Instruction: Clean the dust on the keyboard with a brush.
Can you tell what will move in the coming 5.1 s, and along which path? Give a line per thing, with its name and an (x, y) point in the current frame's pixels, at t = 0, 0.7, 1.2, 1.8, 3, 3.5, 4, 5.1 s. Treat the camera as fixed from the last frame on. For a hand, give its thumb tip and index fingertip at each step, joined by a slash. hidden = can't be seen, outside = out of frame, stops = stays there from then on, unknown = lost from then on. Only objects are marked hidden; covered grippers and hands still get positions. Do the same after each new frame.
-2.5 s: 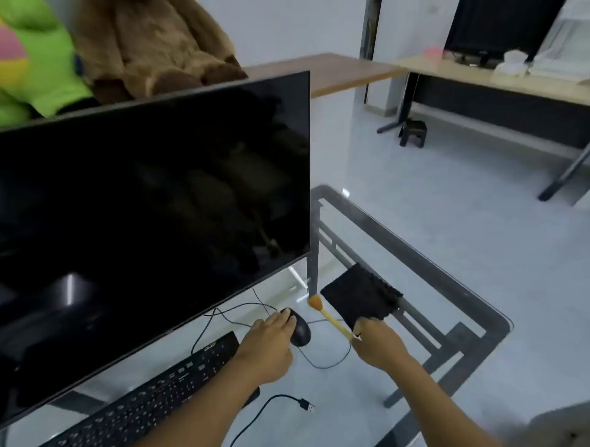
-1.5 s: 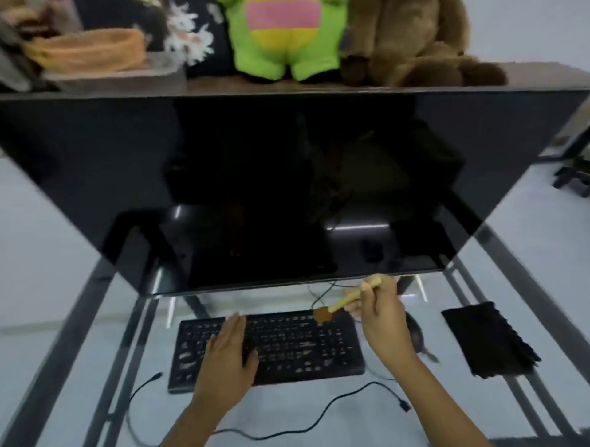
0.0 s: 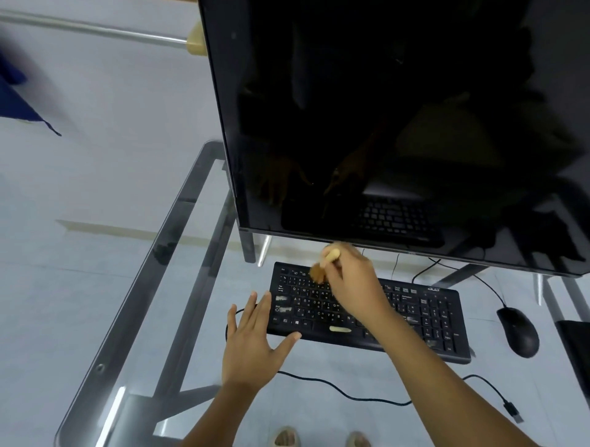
small wooden-handled dusting brush: (325, 263) (309, 263) (324, 275) (310, 299) (308, 267) (322, 285) (336, 272) (366, 282)
right hand: (325, 258)/(323, 260) (317, 256)/(314, 257) (328, 264)/(327, 265) (311, 288)/(310, 289) (307, 258)/(312, 260) (324, 269)/(326, 272) (333, 264)/(336, 269) (373, 271)/(371, 274)

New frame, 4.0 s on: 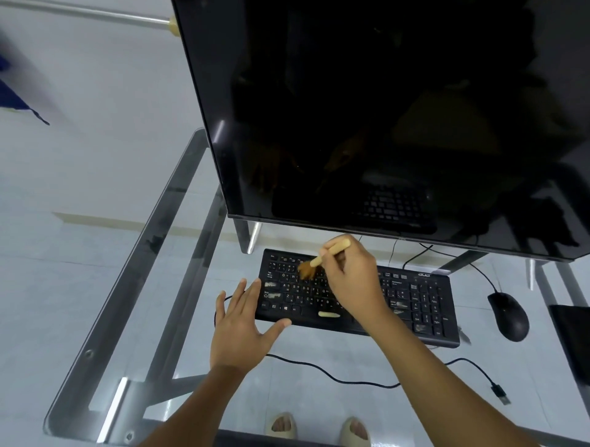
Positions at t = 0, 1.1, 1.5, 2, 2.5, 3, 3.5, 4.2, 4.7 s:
small wooden-handled dusting brush: (324, 257) (354, 267) (393, 264) (402, 293) (430, 270) (480, 281) (509, 295) (475, 287) (443, 264)
left hand: (288, 317)/(259, 280) (287, 321)/(256, 281) (351, 320)/(324, 265) (369, 333)/(343, 268) (392, 328)/(365, 265) (417, 331)/(394, 269) (424, 322)/(399, 274) (411, 320)/(392, 275) (357, 306)/(339, 268)
right hand: (320, 249)/(323, 254) (361, 256)/(359, 259) (392, 260)/(390, 262) (405, 282)/(403, 285) (436, 266)/(432, 267) (480, 277)/(477, 279) (504, 292)/(501, 294) (484, 280)/(481, 280) (441, 263)/(439, 263)

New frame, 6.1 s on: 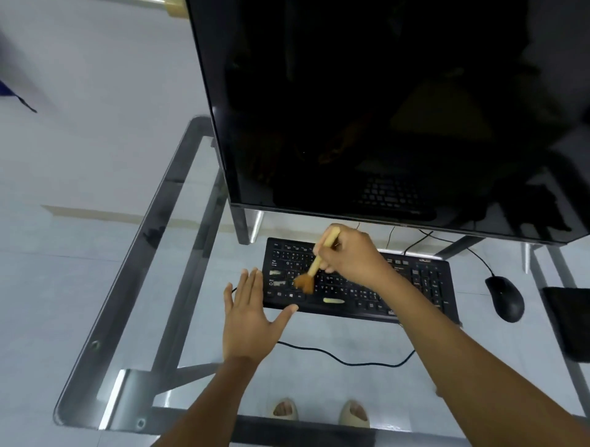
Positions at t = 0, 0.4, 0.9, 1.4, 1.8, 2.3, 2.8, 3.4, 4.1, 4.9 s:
small wooden-handled dusting brush: (317, 261) (323, 260) (316, 233) (308, 228) (285, 281) (361, 243) (393, 262) (417, 265) (472, 292) (488, 289)
left hand: (294, 304)/(257, 272) (301, 309)/(261, 269) (298, 305)/(261, 270) (298, 304)/(260, 270) (298, 307)/(261, 272) (298, 308)/(264, 271) (373, 313)/(348, 253) (388, 322)/(362, 265) (421, 317)/(397, 257) (416, 314)/(397, 256)
right hand: (323, 244)/(321, 247) (325, 246)/(324, 250) (314, 223)/(315, 228) (307, 223)/(306, 225) (285, 266)/(288, 270) (365, 240)/(362, 242) (401, 254)/(397, 256) (425, 256)/(423, 257) (487, 281)/(486, 285) (498, 278)/(495, 282)

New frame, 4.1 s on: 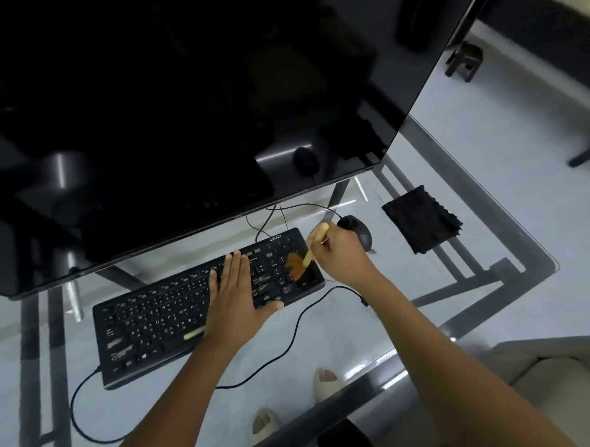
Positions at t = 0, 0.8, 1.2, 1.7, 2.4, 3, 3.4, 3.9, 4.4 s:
small wooden-handled dusting brush: (309, 253) (320, 243) (285, 244) (246, 266) (204, 270) (146, 297) (139, 318) (102, 308) (112, 296)
left hand: (283, 298)/(242, 251) (279, 297)/(241, 251) (237, 308)/(190, 272) (160, 364)/(89, 350) (150, 369)/(101, 356) stops
right hand: (316, 236)/(316, 240) (323, 230)/(323, 234) (292, 228)/(291, 231) (247, 248)/(247, 252) (205, 262)/(204, 264) (143, 287)/(145, 292) (124, 301)/(134, 305) (92, 296)/(98, 301) (109, 284)/(111, 288)

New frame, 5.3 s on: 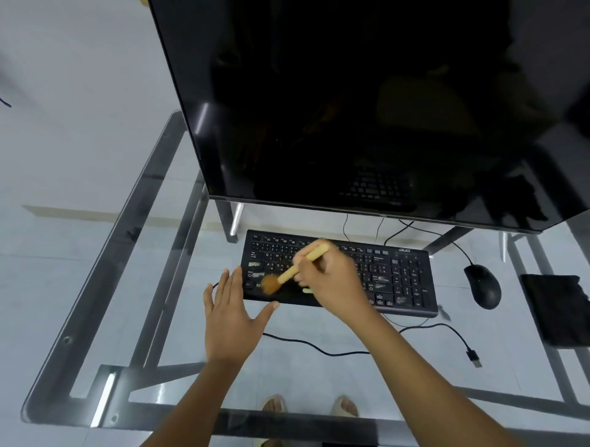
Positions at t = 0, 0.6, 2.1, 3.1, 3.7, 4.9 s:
small wooden-handled dusting brush: (294, 269) (304, 271) (324, 239) (391, 250) (407, 253) (459, 273)
left hand: (275, 299)/(238, 268) (278, 300)/(238, 268) (277, 298)/(239, 262) (351, 296)/(321, 246) (370, 304)/(343, 257) (377, 305)/(349, 256)
right hand: (301, 259)/(298, 263) (309, 251)/(310, 256) (333, 229)/(333, 231) (394, 248)/(391, 249) (415, 248)/(413, 249) (470, 264)/(469, 269)

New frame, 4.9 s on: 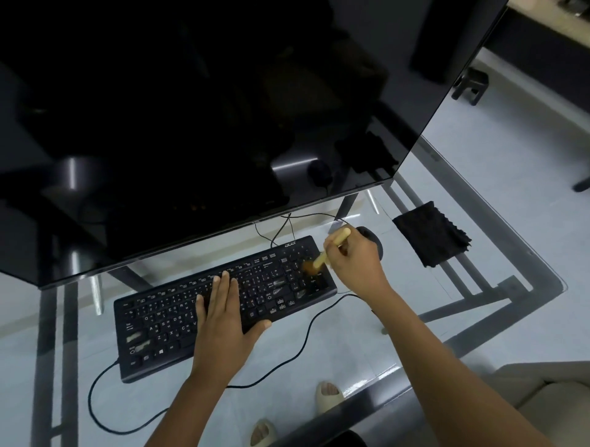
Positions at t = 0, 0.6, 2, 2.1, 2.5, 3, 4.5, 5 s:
small wooden-handled dusting brush: (326, 253) (265, 274) (172, 298) (179, 268) (128, 350) (156, 278) (248, 270) (263, 283)
left hand: (270, 317)/(233, 278) (184, 349)/(114, 339) (164, 362)/(97, 352) (167, 360)/(98, 352) (172, 361)/(103, 350) (168, 360)/(102, 351) (186, 349)/(135, 326) (255, 324)/(216, 290)
right hand: (332, 240)/(332, 245) (272, 260)/(270, 263) (172, 282)/(172, 286) (178, 271)/(170, 274) (132, 339)/(121, 347) (151, 268)/(150, 271) (249, 256)/(246, 264) (266, 265)/(263, 270)

